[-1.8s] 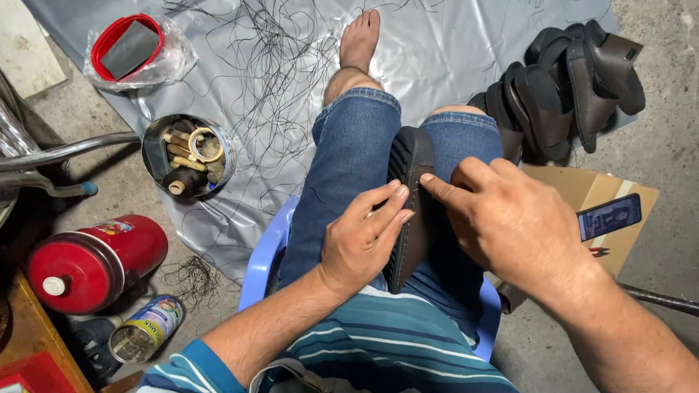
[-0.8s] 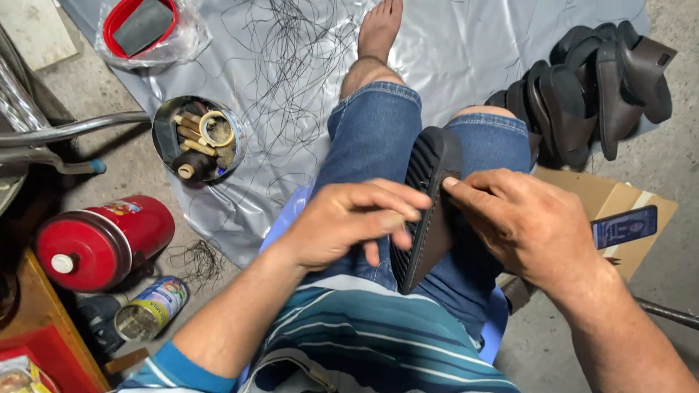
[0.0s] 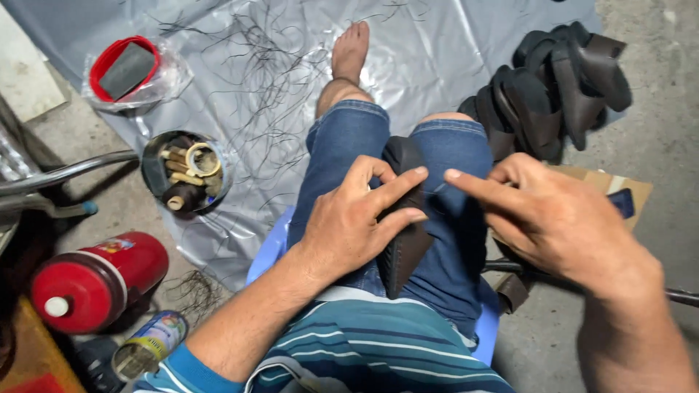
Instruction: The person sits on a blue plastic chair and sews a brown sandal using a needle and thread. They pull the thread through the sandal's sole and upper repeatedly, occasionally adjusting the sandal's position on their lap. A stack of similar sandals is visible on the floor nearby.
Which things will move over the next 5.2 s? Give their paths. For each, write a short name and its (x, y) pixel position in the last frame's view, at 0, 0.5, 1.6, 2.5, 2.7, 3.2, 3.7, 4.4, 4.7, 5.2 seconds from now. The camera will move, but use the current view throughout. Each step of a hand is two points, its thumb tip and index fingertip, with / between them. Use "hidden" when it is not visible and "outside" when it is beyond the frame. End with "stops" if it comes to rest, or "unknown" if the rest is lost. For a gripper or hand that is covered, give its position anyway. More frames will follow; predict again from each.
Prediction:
brown sandal with black sole: (405, 222) (411, 220) (405, 218) (404, 215) (404, 216) (404, 215) (397, 208) (402, 211) (404, 215) (409, 222)
sewing awl with wooden handle: hidden hidden (491, 119) (414, 181) (415, 182) hidden hidden hidden hidden (471, 190)
black sewing thread: hidden hidden (381, 194) hidden hidden hidden hidden hidden hidden (436, 192)
left hand: (419, 217)/(420, 169) (397, 209)/(406, 203) (384, 211)/(395, 182) (402, 219)/(391, 191) (402, 219)/(390, 190) (401, 216)/(400, 193) (400, 213)/(395, 191) (376, 182)/(378, 158) (375, 202)/(418, 164) (419, 199)/(425, 185)
right hand: (489, 216)/(452, 172) (425, 216)/(425, 213) (456, 131)/(452, 149) (452, 195)/(416, 177) (454, 195)/(415, 176) (441, 199)/(414, 173) (415, 182)/(419, 177) (436, 194)/(415, 173) (455, 212)/(417, 177) (478, 208)/(454, 152)

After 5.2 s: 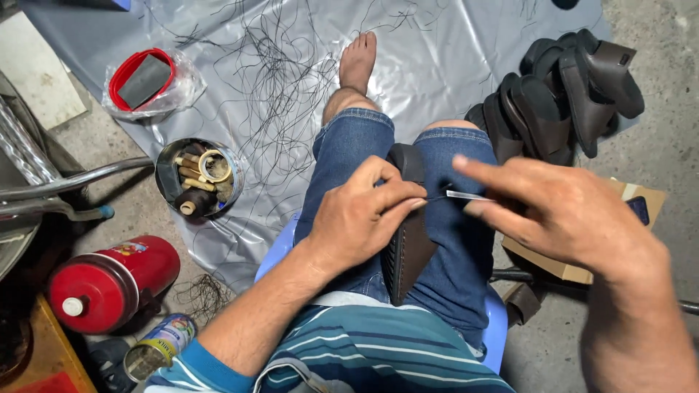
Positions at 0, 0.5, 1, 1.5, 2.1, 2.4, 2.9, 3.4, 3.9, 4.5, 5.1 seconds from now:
brown sandal with black sole: (408, 227) (408, 228) (404, 224) (400, 224) (401, 222) (401, 222) (402, 221) (403, 220) (394, 215) (398, 220) (401, 221)
sewing awl with wooden handle: (470, 196) (432, 204) (488, 146) (484, 112) (531, 142) (486, 158) (415, 182) hidden hidden hidden hidden
black sewing thread: (435, 198) (390, 197) (423, 215) (432, 196) (442, 175) hidden hidden hidden hidden hidden hidden
left hand: (418, 204)/(425, 191) (405, 225)/(407, 213) (394, 228)/(398, 221) (360, 251)/(387, 246) (294, 185)/(313, 184) (330, 182)/(324, 159) (404, 216)/(388, 188) (405, 213)/(397, 194) (401, 209)/(394, 188) (391, 208)/(401, 203) (373, 200)/(413, 165)
right hand: (477, 214)/(453, 159) (425, 212)/(434, 190) (460, 165)/(457, 175) (459, 127)/(461, 145) (503, 149)/(497, 164) (486, 194)/(452, 162) (459, 192)/(417, 175) (451, 193)/(421, 175) (420, 180)/(416, 173) (441, 197)/(413, 174) (485, 207)/(433, 171)

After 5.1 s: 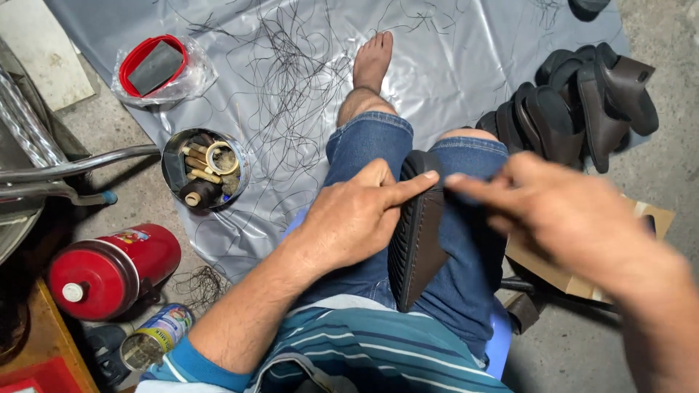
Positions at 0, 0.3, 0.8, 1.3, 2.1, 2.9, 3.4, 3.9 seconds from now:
sewing awl with wooden handle: hidden hidden (472, 206) (496, 191) (511, 122) (438, 201) (434, 198) (429, 196)
left hand: (391, 207)/(435, 175) (444, 215)/(451, 173) (429, 216)/(430, 206) (411, 225)/(417, 175) (402, 211)/(419, 183) (401, 215)/(413, 169) (421, 219)/(430, 173) (417, 216)/(420, 174)
right hand: (503, 222)/(453, 182) (520, 223)/(475, 178) (455, 206)/(472, 209) (453, 199)/(451, 203) (471, 138)/(477, 151) (471, 224)/(441, 200) (467, 221)/(440, 194) (450, 212)/(436, 193)

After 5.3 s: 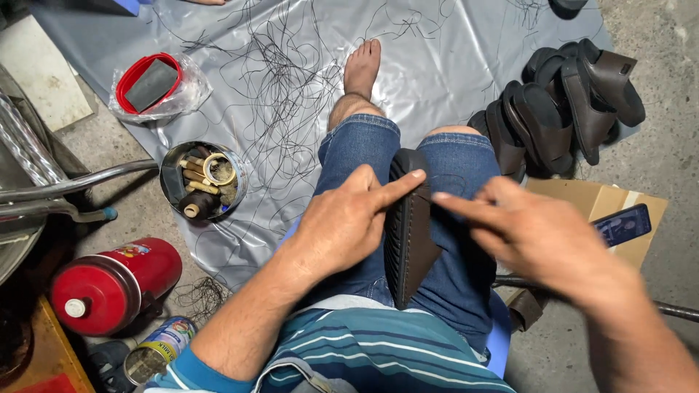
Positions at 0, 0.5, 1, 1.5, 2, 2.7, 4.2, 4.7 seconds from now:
brown sandal with black sole: (411, 229) (417, 234) (411, 230) (411, 232) (409, 230) (415, 236) (434, 238) (417, 231)
sewing awl with wooden handle: hidden (454, 195) (490, 214) (438, 190) (420, 255) hidden hidden hidden
red thread snips: (606, 267) (606, 267) (606, 267) (606, 267) (606, 267) (606, 267) (644, 275) (523, 217)
black sewing thread: hidden (441, 187) (430, 191) (421, 183) (406, 238) hidden hidden (417, 186)
left hand: (375, 211)/(421, 172) (431, 215)/(437, 201) (412, 191)/(414, 191) (407, 188)/(408, 186) (378, 243)/(395, 248) (382, 209)/(403, 185) (424, 199)/(424, 196) (406, 187)/(398, 199)
right hand: (478, 238)/(437, 197) (499, 216)/(455, 188) (450, 234)/(484, 219) (442, 200)/(437, 161) (421, 249)/(417, 238) (433, 189)/(433, 197) (627, 271)/(626, 269) (476, 219)/(467, 187)

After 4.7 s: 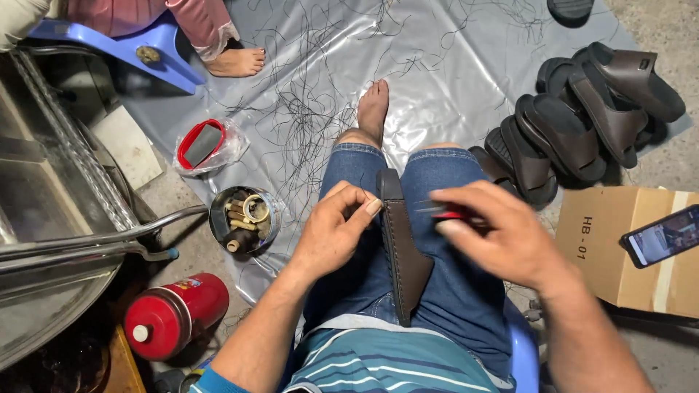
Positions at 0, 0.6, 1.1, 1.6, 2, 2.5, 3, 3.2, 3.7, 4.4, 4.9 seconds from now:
brown sandal with black sole: (403, 247) (403, 247) (403, 247) (408, 243) (431, 245) (433, 249) (428, 255) (402, 259) (345, 287) (380, 218) (409, 239)
sewing awl with wooden handle: hidden hidden hidden (481, 221) hidden hidden hidden hidden hidden hidden (453, 278)
red thread snips: (450, 214) (412, 205) (418, 207) (450, 210) (486, 211) (469, 206) (631, 274) (661, 293) (659, 286) stops
left hand: (376, 203)/(372, 214) (373, 203)/(372, 212) (357, 186)/(361, 203) (385, 217)/(390, 206) (430, 202)/(439, 195) (435, 212)/(448, 192) (443, 190)/(430, 168) (407, 183)/(381, 179) (301, 246)/(307, 228) (386, 280)/(354, 234) (398, 307)/(394, 257)
right hand: (446, 227)/(434, 198) (400, 210)/(399, 197) (403, 207)/(404, 198) (438, 215)/(440, 193) (479, 219)/(486, 200) (456, 211)/(468, 195) (647, 269)/(648, 263) (667, 296)/(666, 294) (675, 283)/(663, 290) (422, 259)/(425, 222) (436, 284)/(435, 242)

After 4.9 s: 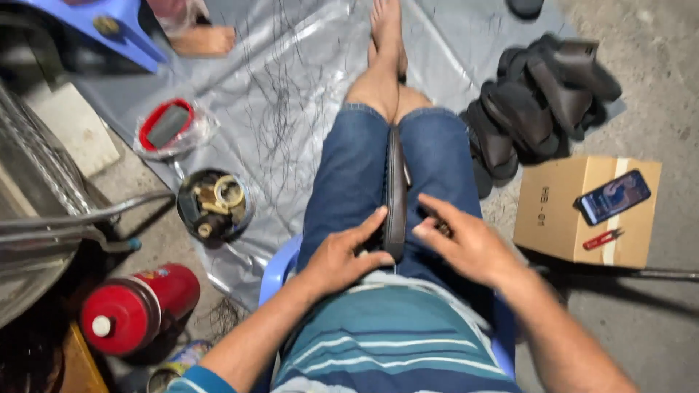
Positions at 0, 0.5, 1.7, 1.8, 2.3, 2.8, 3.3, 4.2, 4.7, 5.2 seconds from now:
brown sandal with black sole: (396, 193) (389, 186) (395, 178) (395, 179) (382, 181) (372, 181) (372, 181) (395, 190) stops
sewing awl with wooden handle: (439, 226) (399, 239) hidden hidden hidden (408, 248) hidden hidden (526, 263) hidden
left hand: (388, 259)/(383, 211) (389, 248)/(384, 206) (407, 243)/(401, 203) (409, 245)/(403, 205) (390, 260)/(355, 191) (389, 274)/(366, 217) (365, 266)/(370, 259) (368, 243)/(400, 221) (242, 241)/(256, 218) unknown
right hand: (424, 233)/(421, 196) (423, 249)/(405, 237) (424, 238)/(412, 230) (421, 236)/(412, 230) (387, 250)/(385, 222) (418, 226)/(410, 223) (401, 217)/(397, 211) (494, 242)/(456, 205) (503, 266)/(542, 279) (448, 247)/(443, 246)

